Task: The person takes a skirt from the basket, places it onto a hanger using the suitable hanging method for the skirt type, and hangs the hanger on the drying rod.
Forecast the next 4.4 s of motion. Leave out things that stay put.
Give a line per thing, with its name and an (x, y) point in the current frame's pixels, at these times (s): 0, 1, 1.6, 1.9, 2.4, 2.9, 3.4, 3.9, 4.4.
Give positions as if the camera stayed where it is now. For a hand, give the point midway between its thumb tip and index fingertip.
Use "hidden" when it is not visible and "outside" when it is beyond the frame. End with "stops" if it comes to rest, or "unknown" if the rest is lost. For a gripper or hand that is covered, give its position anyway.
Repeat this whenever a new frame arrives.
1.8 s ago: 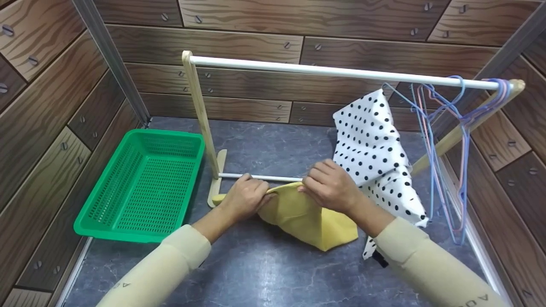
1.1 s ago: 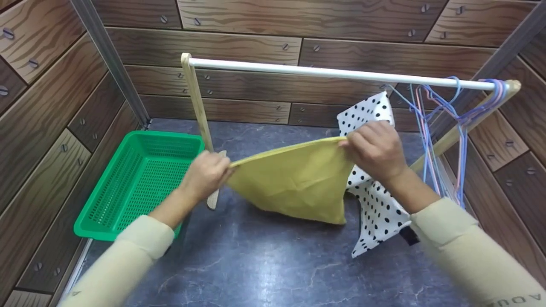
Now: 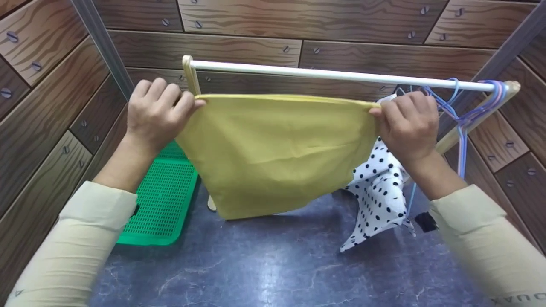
yellow skirt: (275, 152) (287, 167) (286, 139) (289, 145) (286, 142) (289, 162) (289, 197) (287, 219) (287, 229)
left hand: (202, 106) (225, 120) (217, 98) (221, 107) (223, 95) (229, 147) (231, 225) (237, 258) (231, 291)
right hand: (386, 115) (378, 128) (388, 115) (393, 118) (386, 117) (378, 164) (377, 218) (363, 243) (372, 269)

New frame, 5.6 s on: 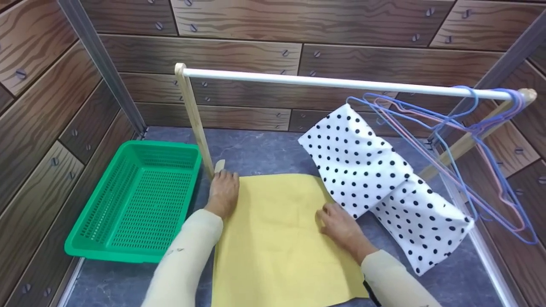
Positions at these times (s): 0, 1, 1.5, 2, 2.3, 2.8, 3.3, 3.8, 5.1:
yellow skirt: (280, 239) (284, 243) (285, 250) (290, 257) stops
left hand: (243, 186) (241, 200) (246, 220) (254, 250) (249, 251) (246, 244) (208, 221) (194, 230) (191, 229)
right hand: (326, 224) (325, 231) (328, 231) (348, 195) (361, 186) (359, 189) (357, 191) (351, 190) (440, 166)

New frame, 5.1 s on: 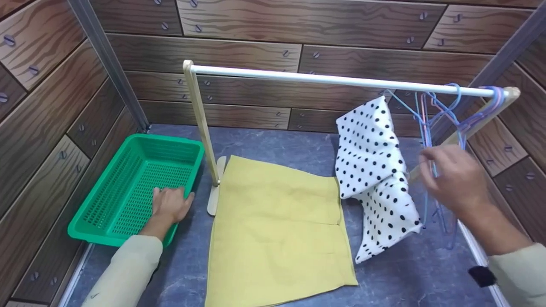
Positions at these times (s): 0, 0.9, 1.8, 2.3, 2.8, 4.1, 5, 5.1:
dark blue hanger: (456, 162) (461, 163) (476, 171) (492, 174) (487, 187) (507, 252) (414, 260) (404, 262)
right hand: (427, 159) (471, 164) (493, 177) (516, 172) (508, 188) (509, 236) (430, 248) (422, 251)

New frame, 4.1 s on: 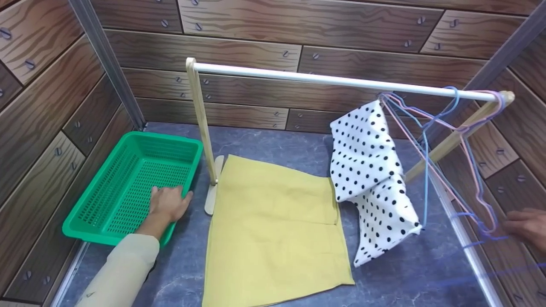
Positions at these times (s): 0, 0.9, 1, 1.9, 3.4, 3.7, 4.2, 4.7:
dark blue hanger: (499, 252) (411, 259) (400, 262) (332, 212) (356, 209) (357, 211) (360, 212) (354, 217)
left hand: (198, 194) (199, 194) (198, 194) (199, 194) (278, 227) (319, 259) (337, 275) (333, 270)
right hand: (501, 236) (426, 248) (418, 251) (351, 217) (372, 208) (372, 208) (373, 209) (364, 215)

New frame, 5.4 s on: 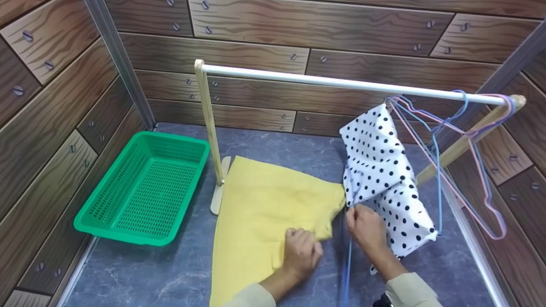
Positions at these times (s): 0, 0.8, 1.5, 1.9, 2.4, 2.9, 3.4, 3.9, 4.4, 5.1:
dark blue hanger: (350, 220) (342, 221) (337, 222) (335, 223) (333, 222) (331, 219) (329, 219) (328, 220) (324, 220) (309, 213)
left hand: (321, 243) (330, 264) (333, 278) (322, 238) (338, 197) (335, 205) (332, 207) (330, 209) (326, 209) (314, 200)
right hand: (360, 217) (353, 215) (345, 220) (343, 223) (341, 224) (339, 224) (353, 225) (346, 226) stops

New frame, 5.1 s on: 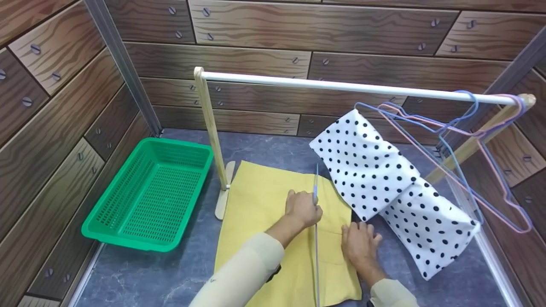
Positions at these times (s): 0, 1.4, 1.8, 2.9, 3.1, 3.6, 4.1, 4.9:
yellow skirt: (286, 235) (293, 244) (296, 247) (313, 265) (319, 262) (322, 255) (315, 260) (336, 240)
dark blue hanger: (317, 223) (293, 228) (297, 229) (324, 220) (328, 214) (329, 211) (328, 208) (351, 203)
left hand: (321, 210) (301, 210) (303, 213) (328, 194) (333, 187) (335, 181) (337, 173) (325, 188)
right hand: (353, 229) (358, 234) (360, 235) (335, 243) (331, 248) (352, 230) (338, 235) (366, 224)

